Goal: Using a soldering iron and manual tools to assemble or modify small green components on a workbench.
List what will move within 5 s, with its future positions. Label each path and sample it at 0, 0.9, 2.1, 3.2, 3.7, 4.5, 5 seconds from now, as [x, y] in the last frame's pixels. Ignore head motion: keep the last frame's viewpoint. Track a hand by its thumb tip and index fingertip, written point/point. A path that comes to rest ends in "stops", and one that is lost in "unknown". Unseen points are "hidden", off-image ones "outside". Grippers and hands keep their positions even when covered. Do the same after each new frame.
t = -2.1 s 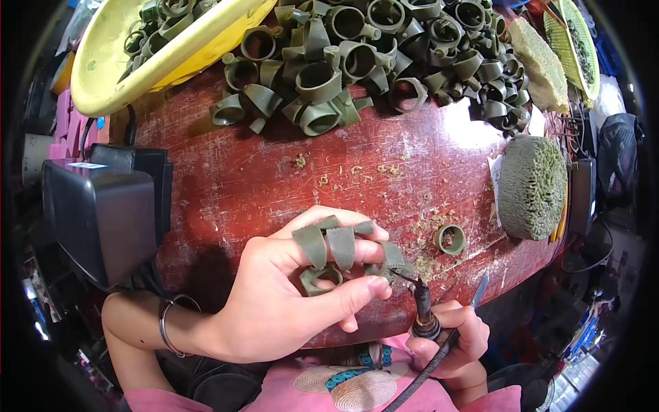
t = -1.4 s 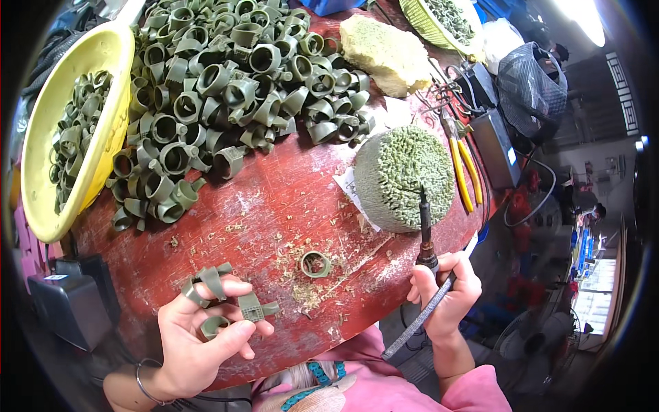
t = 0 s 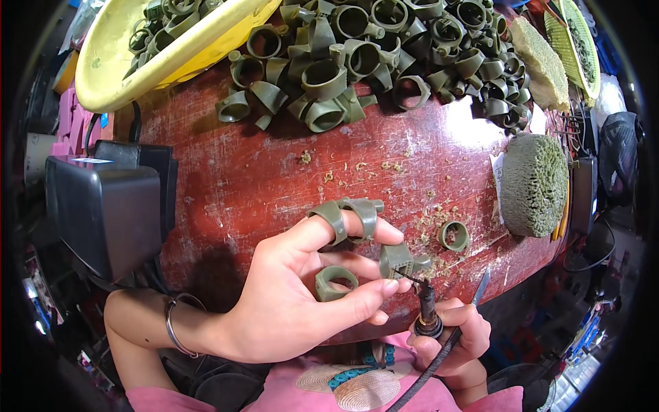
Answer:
black soldering iron: [427, 307] [427, 307] [428, 308] [428, 310] [429, 309] [510, 277] [497, 294]
thin carving knife with wrapped handle: [441, 355] [441, 355] [443, 352] [443, 356] [442, 355] [493, 333] [481, 351]
green wax ring with square face: [397, 262] [398, 261] hidden [399, 262] [397, 261] [388, 263] [382, 268]
right hand: [397, 345]/[433, 320] [399, 344]/[432, 319] [397, 346]/[432, 319] [397, 345]/[433, 319] [398, 345]/[433, 319] [492, 295]/[501, 296] [468, 321]/[487, 306]

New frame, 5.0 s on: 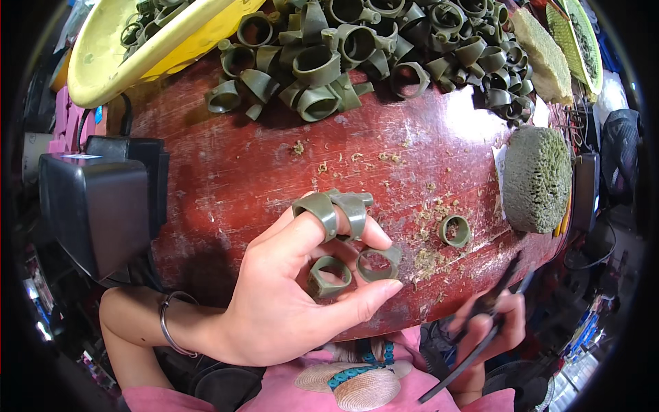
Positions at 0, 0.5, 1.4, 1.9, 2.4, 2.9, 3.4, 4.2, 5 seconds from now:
black soldering iron: [496, 290] [432, 311] [428, 312] [429, 311] [428, 311] [430, 311] [437, 312] [591, 218] [566, 144]
thin carving knife with wrapped handle: [480, 348] [442, 355] [440, 355] [441, 355] [441, 355] [442, 356] [444, 357] [573, 274] [558, 186]
green wax ring with square face: [378, 264] [374, 264] [373, 264] [374, 264] [374, 264] [374, 264] [375, 265] [402, 277] [352, 258]
bunch of green wax rings: [332, 229] [328, 229] [327, 230] [327, 230] [326, 230] [326, 229] [327, 230] [334, 243] [331, 222]
right hand: [467, 318]/[486, 302] [398, 345]/[433, 318] [395, 345]/[433, 318] [395, 344]/[435, 316] [396, 344]/[433, 317] [397, 345]/[434, 318] [403, 348]/[434, 321] [591, 224]/[577, 239] [568, 153]/[567, 162]

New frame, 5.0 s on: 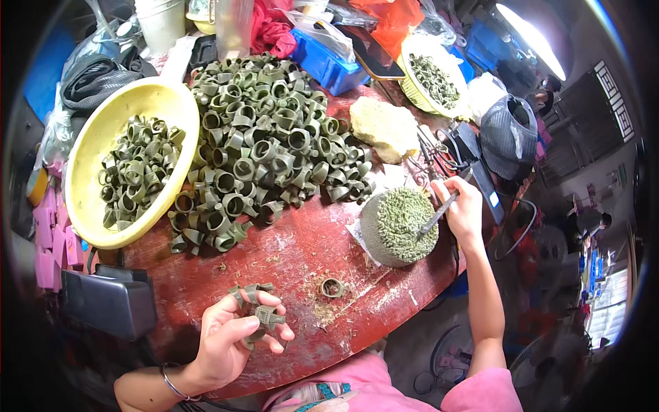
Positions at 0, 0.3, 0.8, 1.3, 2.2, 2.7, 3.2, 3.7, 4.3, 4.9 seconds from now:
thin carving knife with wrapped handle: [441, 211] [411, 209] [326, 218] [351, 306] [343, 308] [338, 309] [343, 326] [334, 312] [348, 326] [348, 328]
green wax ring with square face: [267, 317] [264, 312] [266, 307] [268, 302] [249, 288] [241, 299] [253, 315] [253, 307] [253, 306] [265, 315]
bunch of green wax rings: [248, 300] [249, 296] [238, 305] [235, 302] [206, 292] [202, 294] [207, 307] [216, 301] [219, 298] [226, 305]
pile of green wax rings: [263, 142] [263, 142] [249, 162] [233, 190] stops
left hand: [252, 320]/[271, 300] [250, 318]/[270, 298] [251, 311]/[258, 305] [254, 310]/[261, 301] [242, 310]/[238, 274] [254, 315]/[230, 283] [263, 335]/[234, 295] [255, 325]/[247, 282] [249, 318]/[257, 285] [262, 333]/[264, 299]
right hand: [437, 183]/[442, 189] [395, 162]/[399, 154] [313, 195]/[315, 165] [318, 293]/[321, 276] [316, 330]/[280, 283] [308, 314]/[299, 271] [292, 346]/[280, 320] [308, 320]/[300, 300] [299, 338]/[289, 311] [295, 336]/[291, 316]

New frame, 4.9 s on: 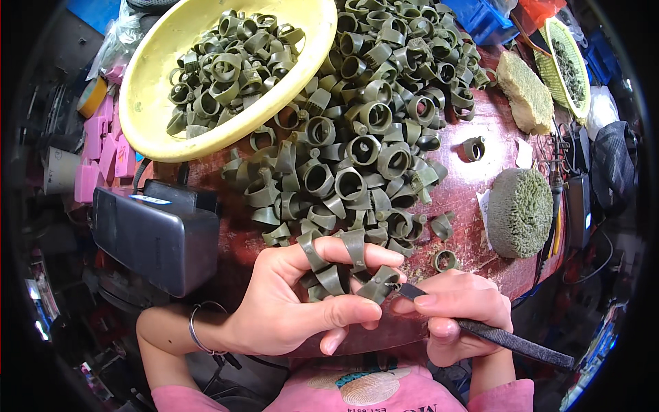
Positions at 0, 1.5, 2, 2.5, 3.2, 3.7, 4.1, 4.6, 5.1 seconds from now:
black soldering iron: [557, 187] [557, 187] [557, 187] [557, 187] [557, 187] [557, 187] [557, 187] [556, 198] [548, 247]
thin carving knife with wrapped handle: [482, 330] [483, 329] [486, 326] [445, 328] [485, 335] [491, 330] [509, 313] [558, 236] [536, 298]
green wax ring with square face: [379, 285] [370, 294] [386, 292] [387, 299] [383, 290] [380, 279] [377, 260] [348, 268] [361, 286]
bunch of green wax rings: [329, 262] [323, 270] [339, 266] [344, 272] [332, 259] [328, 257] [326, 248] [317, 256] [328, 258]
left hand: [371, 310]/[381, 263] [377, 313]/[382, 273] [380, 323]/[383, 269] [384, 333]/[391, 285] [388, 317]/[392, 259] [372, 305]/[372, 241] [360, 282]/[374, 230] [342, 287]/[344, 275] [358, 304]/[343, 260]
right hand: [409, 322]/[422, 300] [434, 333]/[434, 302] [432, 335]/[433, 294] [407, 341]/[417, 315] [463, 351]/[450, 311] [476, 344]/[446, 306] [508, 310]/[476, 290] [570, 196]/[572, 189] [535, 257]/[542, 266]

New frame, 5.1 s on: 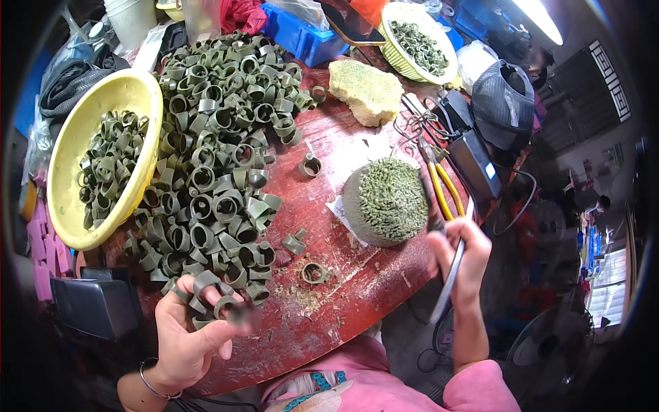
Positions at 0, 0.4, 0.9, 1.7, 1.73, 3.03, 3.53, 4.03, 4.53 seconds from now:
black soldering iron: [436, 218] [418, 244] [334, 327] [320, 325] stops
thin carving knife with wrapped handle: [453, 268] [433, 294] [379, 354] [367, 354] stops
green wax ring with square face: [233, 311] [242, 327] [258, 310] stops
bunch of green wax rings: [198, 295] [204, 307] [216, 303] stops
left hand: [231, 325]/[215, 294] [250, 344]/[230, 308] [262, 331]/[245, 294] [259, 324]/[241, 290] [260, 324]/[242, 290] [263, 331]/[244, 295] [263, 333]/[245, 296] [262, 328]/[246, 294] [261, 331]/[241, 293]
right hand: [430, 232]/[444, 236] [409, 266]/[433, 267] [335, 356]/[366, 332] [324, 359]/[351, 335] stops

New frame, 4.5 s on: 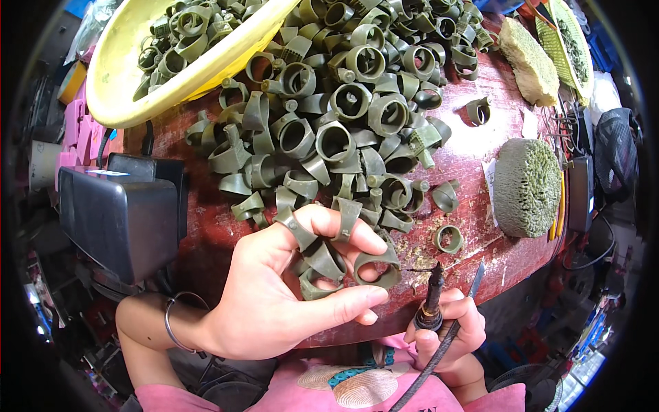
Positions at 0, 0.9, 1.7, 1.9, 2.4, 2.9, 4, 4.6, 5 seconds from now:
black soldering iron: [431, 302] [433, 302] [442, 308] [442, 308] [450, 308] [450, 307] [498, 290] [494, 322] [502, 321]
thin carving knife with wrapped handle: [445, 345] [446, 345] [448, 347] [448, 347] [451, 346] [450, 348] [467, 345] [461, 363] [470, 365]
green wax ring with square face: [376, 269] [376, 268] [376, 266] [374, 265] [382, 288] [374, 293] [406, 302] [401, 311] [408, 311]
bunch of green wax rings: [319, 244] [319, 244] [319, 243] [316, 241] [326, 244] [322, 246] [329, 263] [325, 280] [339, 275]
left hand: [370, 302]/[364, 244] [369, 302]/[364, 245] [369, 300]/[365, 243] [368, 297]/[363, 242] [361, 281]/[367, 254] [365, 287]/[367, 262] [368, 313]/[388, 272] [386, 340]/[403, 278] [385, 342]/[400, 287]

